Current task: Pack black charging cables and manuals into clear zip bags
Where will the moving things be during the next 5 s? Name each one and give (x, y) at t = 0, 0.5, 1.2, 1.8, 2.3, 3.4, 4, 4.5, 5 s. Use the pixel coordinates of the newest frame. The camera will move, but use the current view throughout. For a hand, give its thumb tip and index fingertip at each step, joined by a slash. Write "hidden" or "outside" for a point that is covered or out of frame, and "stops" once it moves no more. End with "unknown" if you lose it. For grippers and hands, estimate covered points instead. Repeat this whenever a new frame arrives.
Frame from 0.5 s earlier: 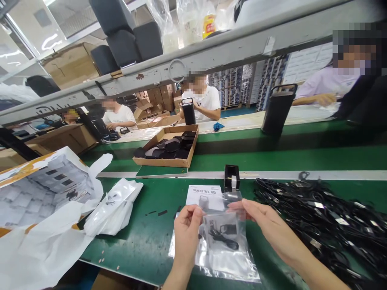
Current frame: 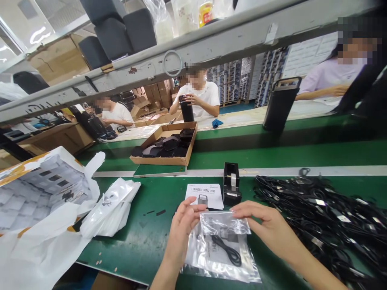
clear bag with cable and manual: (225, 240) (218, 236) (208, 233) (207, 256) hidden hidden hidden hidden hidden
white Thunder Trail Pro manual: (204, 196) (204, 196) (204, 196) (204, 196) (201, 194) (286, 251) (278, 252) (277, 285) (246, 257)
left hand: (198, 209)/(199, 201) (208, 216)/(209, 220) (199, 216)/(201, 220) (197, 231)/(197, 235) outside/(113, 284) (233, 246)/(235, 250) (228, 244)/(234, 255) (231, 251)/(236, 251) (233, 252)/(240, 258)
right hand: (242, 216)/(232, 220) (233, 188)/(234, 194) (237, 237)/(233, 217) (215, 248)/(229, 251) (203, 202)/(204, 199) (315, 260)/(313, 272) (306, 269)/(305, 283) outside (267, 262)/(269, 272)

